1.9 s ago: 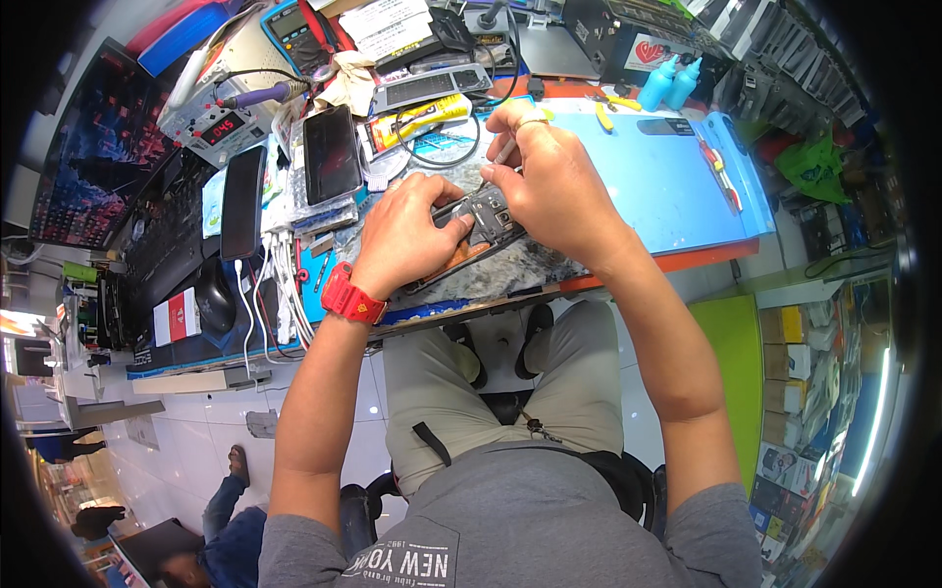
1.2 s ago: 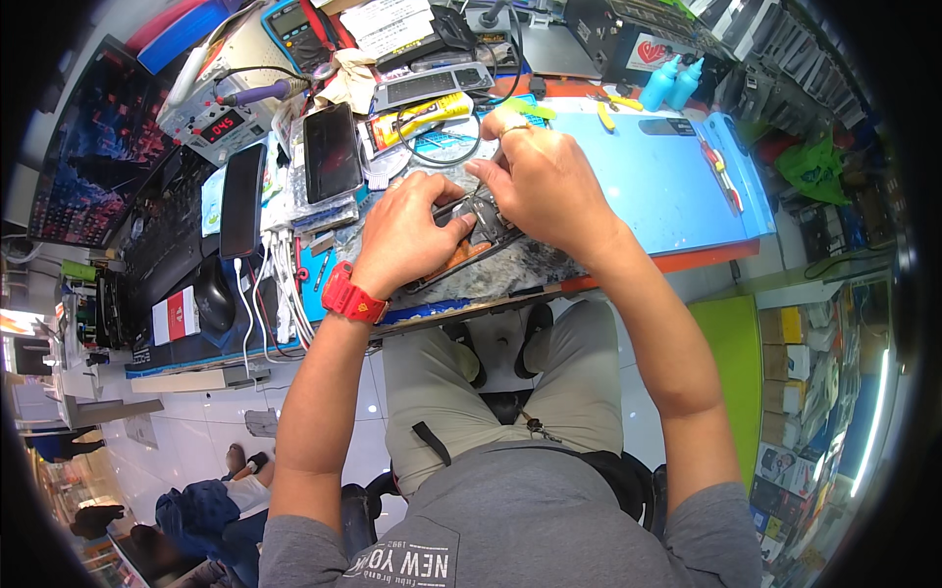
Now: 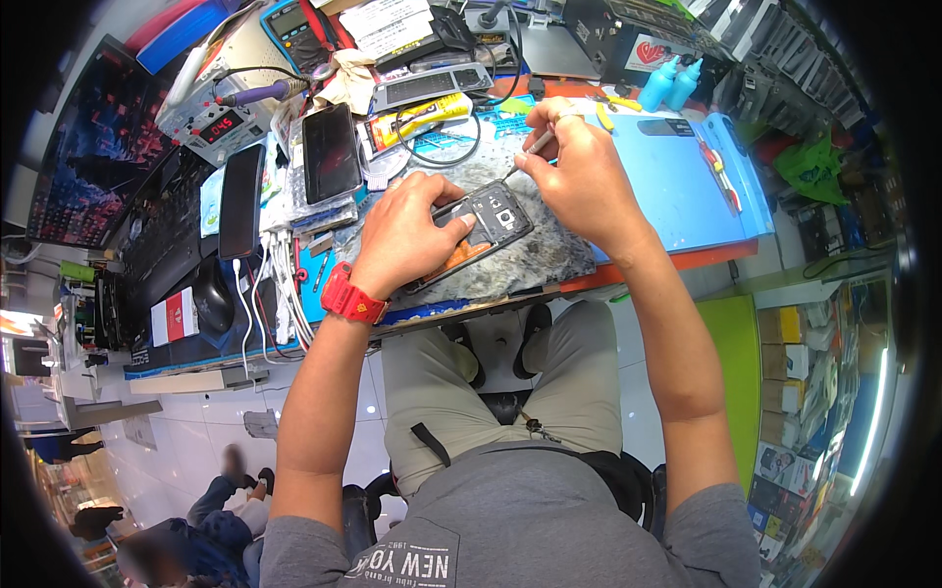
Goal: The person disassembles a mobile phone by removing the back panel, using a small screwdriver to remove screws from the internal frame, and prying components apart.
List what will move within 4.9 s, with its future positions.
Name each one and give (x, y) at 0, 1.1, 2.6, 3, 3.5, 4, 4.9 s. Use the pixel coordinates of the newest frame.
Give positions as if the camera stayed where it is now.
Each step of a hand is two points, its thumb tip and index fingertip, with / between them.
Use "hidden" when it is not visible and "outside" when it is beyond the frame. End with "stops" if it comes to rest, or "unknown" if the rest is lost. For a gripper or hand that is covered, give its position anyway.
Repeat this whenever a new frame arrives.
opened black smartphone: (465, 235) (462, 234) (449, 198) (442, 199) (428, 197) stops
small silver screwdriver with red cap: (534, 148) (525, 148) (621, 187) (623, 189) (571, 182) (561, 176) (500, 224)
black motherboard cover plate: (499, 215) (500, 215) hidden hidden (464, 185) (466, 182) (467, 175)
left hand: (468, 222)/(451, 200) (465, 277)/(431, 207) (410, 229)/(430, 213) (401, 224)/(415, 203) (401, 219)/(403, 194) (407, 222)/(406, 196) (410, 222)/(409, 195)
right hand: (522, 158)/(531, 126) (512, 156)/(519, 134) (610, 184)/(631, 170) (610, 188)/(633, 173) (552, 184)/(580, 165) (543, 177)/(565, 173) (501, 234)/(503, 226)

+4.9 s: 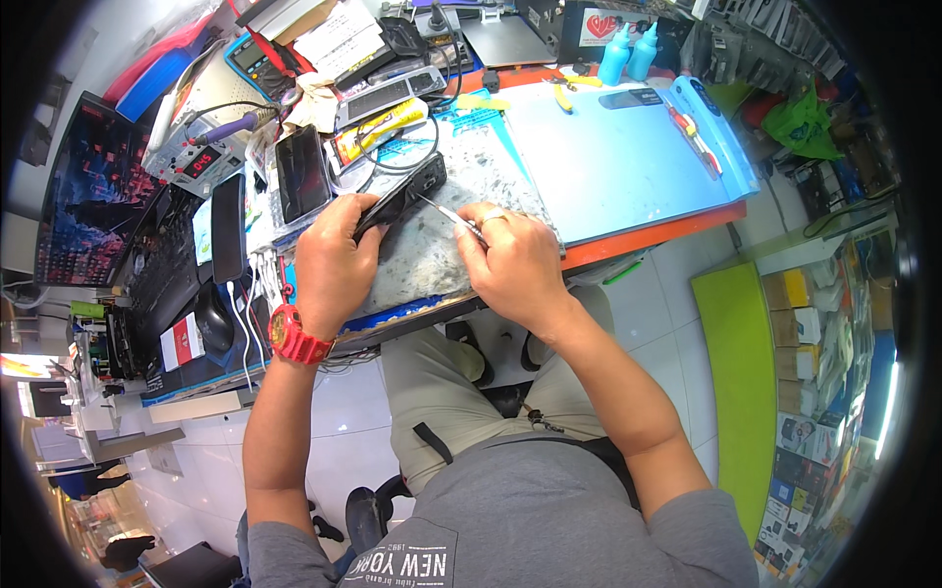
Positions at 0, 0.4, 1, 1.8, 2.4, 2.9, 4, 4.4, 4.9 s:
opened black smartphone: (396, 200) (395, 200) (394, 200) (404, 189) (420, 192) (414, 187) stops
small silver screwdriver with red cap: (458, 219) (456, 219) (454, 218) (583, 160) stops
left hand: (378, 229)/(374, 204) (379, 229)/(375, 204) (380, 230)/(375, 203) (377, 232)/(378, 197) (392, 246)/(394, 201) (388, 234)/(392, 199) stops
right hand: (464, 229)/(467, 221) (462, 227)/(465, 220) (455, 230)/(458, 211) (460, 199)/(476, 179) (437, 198)/(444, 206) (430, 196)/(441, 200) (415, 189)/(428, 199) stops

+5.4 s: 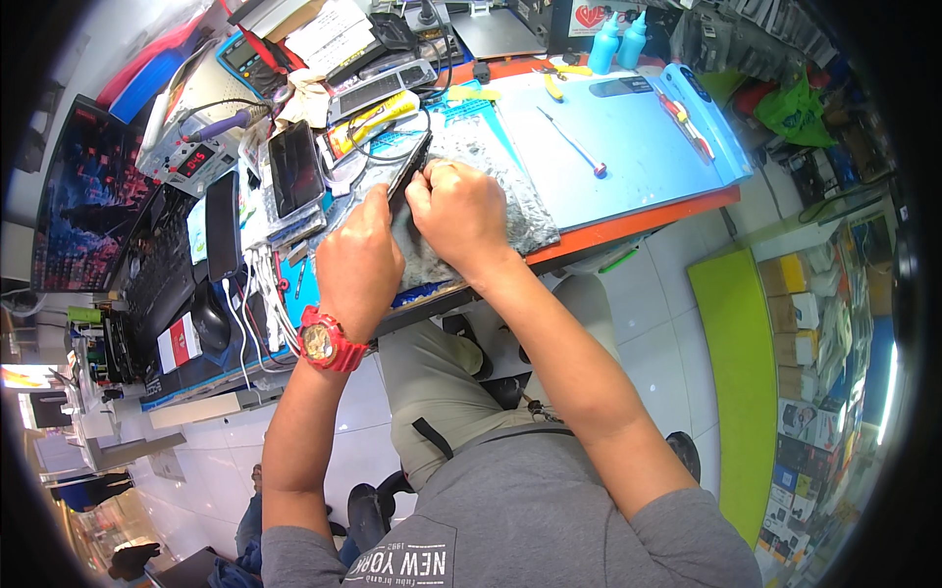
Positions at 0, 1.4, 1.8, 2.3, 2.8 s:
opened black smartphone: (403, 175) (404, 179) (397, 175) (355, 207) (354, 254)
black motherboard cover plate: hidden (423, 159) (430, 157) (466, 128) (543, 127)
left hand: (379, 225)/(381, 188) (383, 218)/(383, 187) (377, 218)/(375, 185) (353, 226)/(349, 207) (342, 260)/(350, 246)
right hand: (417, 176)/(428, 185) (420, 173)/(433, 170) (432, 166)/(442, 173) (483, 128)/(488, 137) (565, 147)/(568, 141)

